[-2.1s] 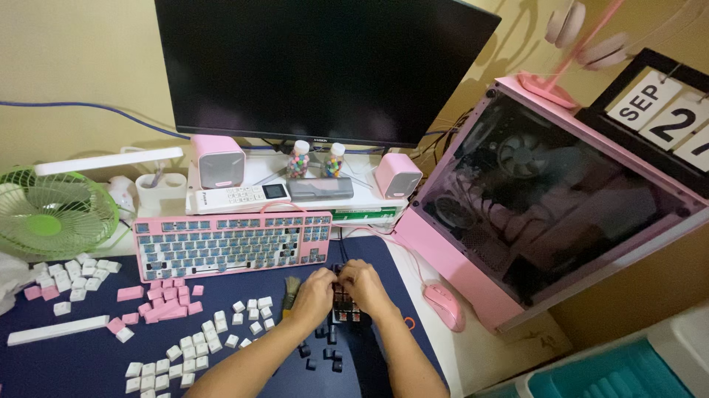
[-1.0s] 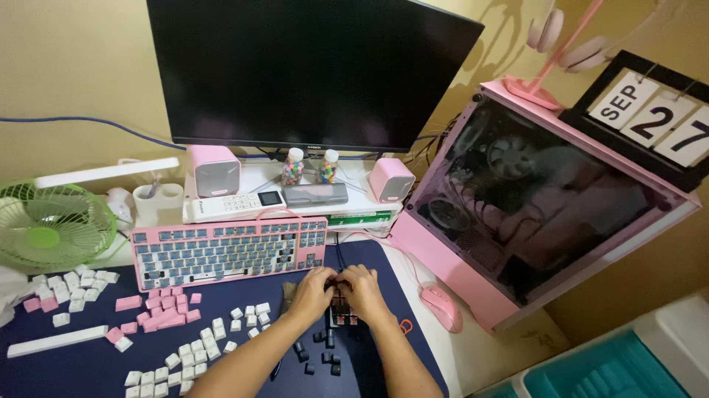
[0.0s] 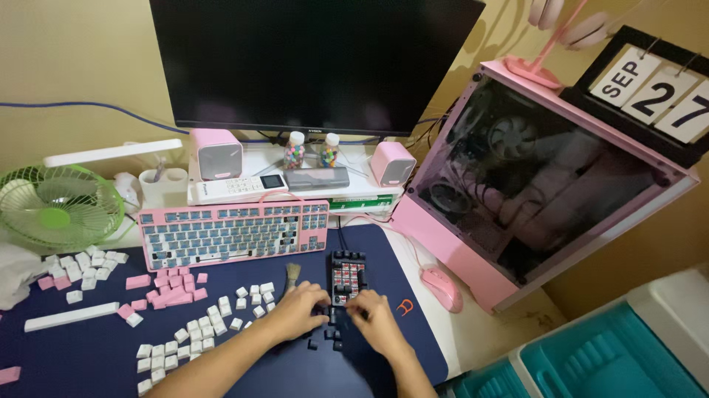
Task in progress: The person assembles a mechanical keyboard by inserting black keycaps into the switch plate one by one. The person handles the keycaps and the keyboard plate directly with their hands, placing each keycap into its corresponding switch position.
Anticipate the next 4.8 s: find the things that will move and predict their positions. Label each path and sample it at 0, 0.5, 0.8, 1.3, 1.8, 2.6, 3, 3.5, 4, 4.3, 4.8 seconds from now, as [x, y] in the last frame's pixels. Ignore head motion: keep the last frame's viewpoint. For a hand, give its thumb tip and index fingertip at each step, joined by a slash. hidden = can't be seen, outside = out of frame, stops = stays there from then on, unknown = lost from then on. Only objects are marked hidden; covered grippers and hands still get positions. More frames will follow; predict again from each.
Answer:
black keycap: hidden [333, 300] [335, 292] [341, 267] [341, 258] [345, 258] [342, 259] hidden hidden hidden hidden
black keycap: hidden hidden hidden hidden hidden hidden hidden hidden hidden [320, 291] [334, 278]
left hand: [324, 321]/[324, 308] [327, 303]/[329, 296] [330, 295]/[330, 286] [335, 277]/[334, 272] [338, 266]/[340, 256] [338, 267]/[343, 266] [327, 262]/[333, 256] [306, 298]/[314, 286] [307, 295]/[312, 290] [310, 297]/[314, 287] [330, 283]/[330, 273]
right hand: [351, 313]/[349, 309] [334, 312]/[338, 296] [335, 300]/[338, 287] [350, 272]/[353, 260] [347, 269]/[345, 260] [348, 270]/[344, 263] [352, 261]/[351, 254] [324, 285]/[325, 283] [316, 301]/[315, 292] [318, 302]/[315, 292] [335, 290]/[335, 276]

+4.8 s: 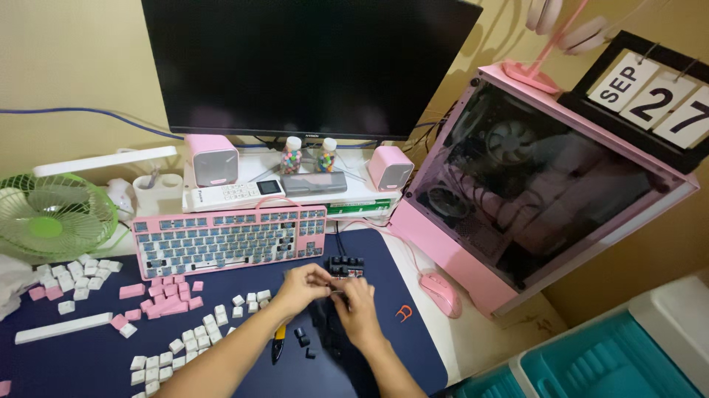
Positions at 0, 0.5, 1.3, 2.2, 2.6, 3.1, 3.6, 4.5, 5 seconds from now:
black keycap: [332, 286] [353, 267] [351, 267] [349, 269] [349, 269] [349, 269] [349, 269] hidden hidden
black keycap: [316, 321] [316, 321] [316, 321] [316, 321] [316, 321] [319, 316] [322, 311] [356, 270] [353, 269]
left hand: [328, 291]/[329, 280] [346, 277]/[350, 264] [344, 274]/[348, 271] [329, 269]/[338, 260] [313, 312]/[314, 303] [312, 327]/[315, 315] [319, 315]/[325, 309] [341, 281]/[343, 275] [344, 280]/[348, 273]
right hand: [333, 298]/[333, 285] [358, 275]/[360, 265] [353, 276]/[352, 269] [365, 269]/[360, 260] [339, 299]/[345, 302] [331, 321]/[335, 319] [317, 331]/[318, 307] [359, 271]/[363, 264] [360, 276]/[360, 269]

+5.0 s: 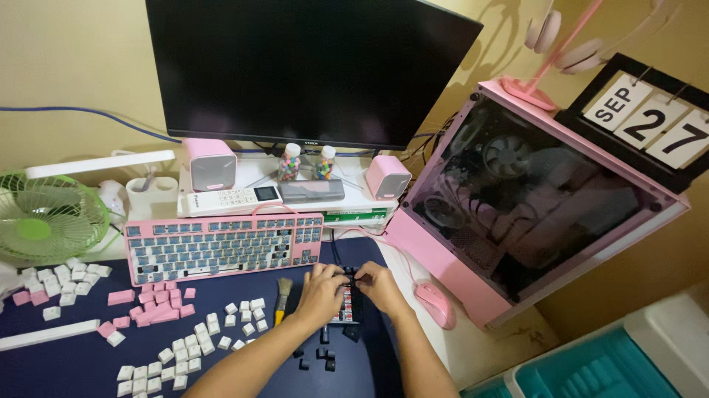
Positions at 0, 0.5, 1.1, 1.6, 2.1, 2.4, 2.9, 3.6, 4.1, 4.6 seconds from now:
left hand: [342, 290]/[346, 283] [338, 293]/[350, 281] [338, 294]/[353, 283] [340, 291]/[354, 279] [318, 296]/[322, 293] [297, 337]/[304, 336] [294, 342]/[301, 333] [294, 336]/[304, 331] [298, 324]/[310, 315] [309, 339]/[313, 325]
right hand: [358, 286]/[358, 278] [357, 285]/[357, 279] [361, 287]/[358, 281] [372, 290]/[359, 282] [364, 295]/[357, 287] [328, 333]/[326, 329] [314, 344]/[316, 340] [313, 335]/[315, 328] [316, 325]/[312, 320] [335, 312]/[334, 307]

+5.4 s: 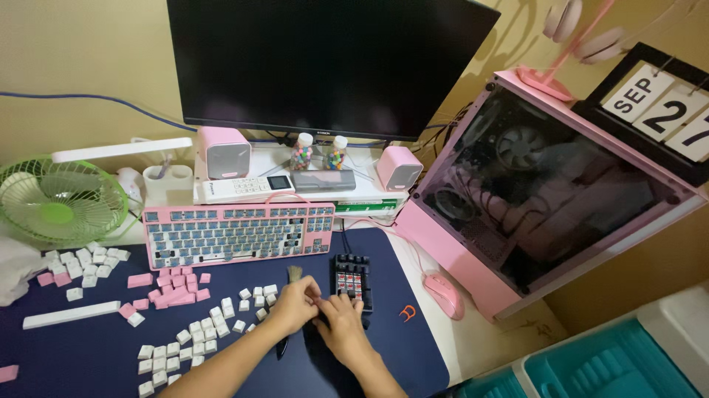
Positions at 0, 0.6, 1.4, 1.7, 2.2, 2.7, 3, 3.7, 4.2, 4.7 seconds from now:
black keycap: [318, 304] [325, 301] [341, 282] [340, 274] stops
left hand: [317, 306]/[317, 296] [321, 297]/[325, 294] [339, 283]/[339, 279] stops
right hand: [317, 324]/[316, 304] [327, 305]/[328, 296] [341, 290]/[345, 279] [348, 278]/[350, 268] [344, 279]/[343, 273] stops

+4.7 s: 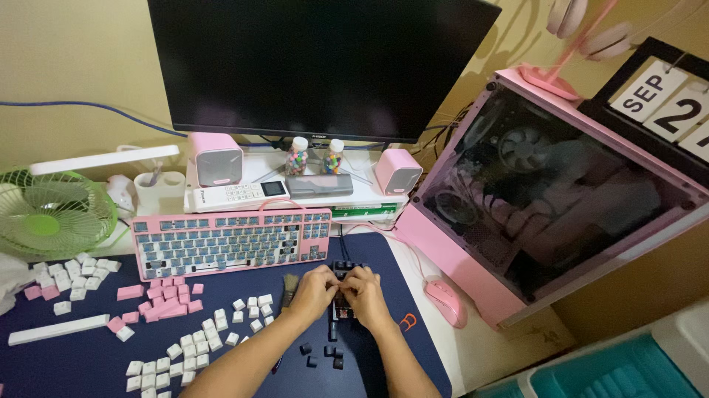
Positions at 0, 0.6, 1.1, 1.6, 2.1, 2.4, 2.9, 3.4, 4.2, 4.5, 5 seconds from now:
left hand: [337, 288]/[337, 283] [332, 290]/[334, 281] [335, 286]/[335, 278] [334, 284]/[336, 280] [335, 285]/[337, 279] [334, 286]/[335, 280] [334, 284]/[335, 279] [334, 291]/[334, 280] [336, 284]/[331, 279] [328, 333]/[324, 327] [313, 330]/[315, 328]
right hand: [343, 290]/[342, 287] [343, 292]/[342, 284] [342, 291]/[342, 284] [340, 290]/[341, 286] [342, 289]/[342, 289] [340, 288]/[341, 287] [340, 289]/[339, 289] [348, 285]/[346, 281] [344, 286]/[345, 281] [351, 290]/[356, 296] [338, 338]/[342, 335]

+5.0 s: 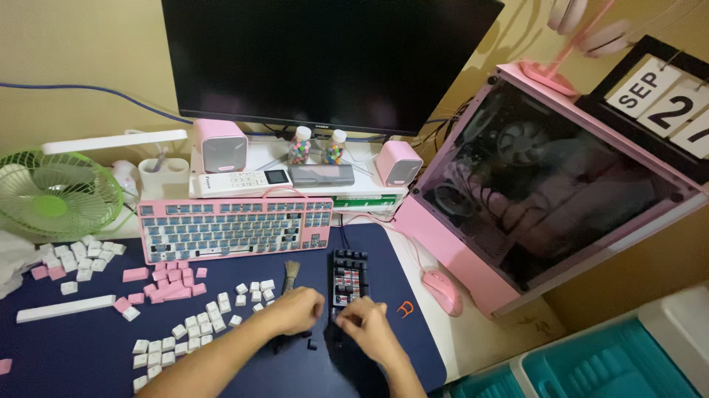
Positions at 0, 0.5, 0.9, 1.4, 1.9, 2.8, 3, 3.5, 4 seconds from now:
black keycap: hidden hidden hidden [328, 306] [339, 293] [350, 273] stops
left hand: [314, 317]/[316, 316] [297, 347]/[303, 338] [307, 348]/[307, 338] [325, 314]/[322, 303] [335, 297]/[337, 288] [346, 278]/[344, 271] [338, 272]/[337, 267] [340, 278]/[346, 273] [339, 280]/[346, 275]
right hand: [339, 324]/[343, 322] [331, 323]/[335, 322] [318, 339]/[317, 335] [330, 313]/[334, 306] [337, 304]/[346, 299] [350, 286]/[351, 274] [355, 278]/[354, 266] [349, 279]/[348, 272] [352, 278]/[347, 270]

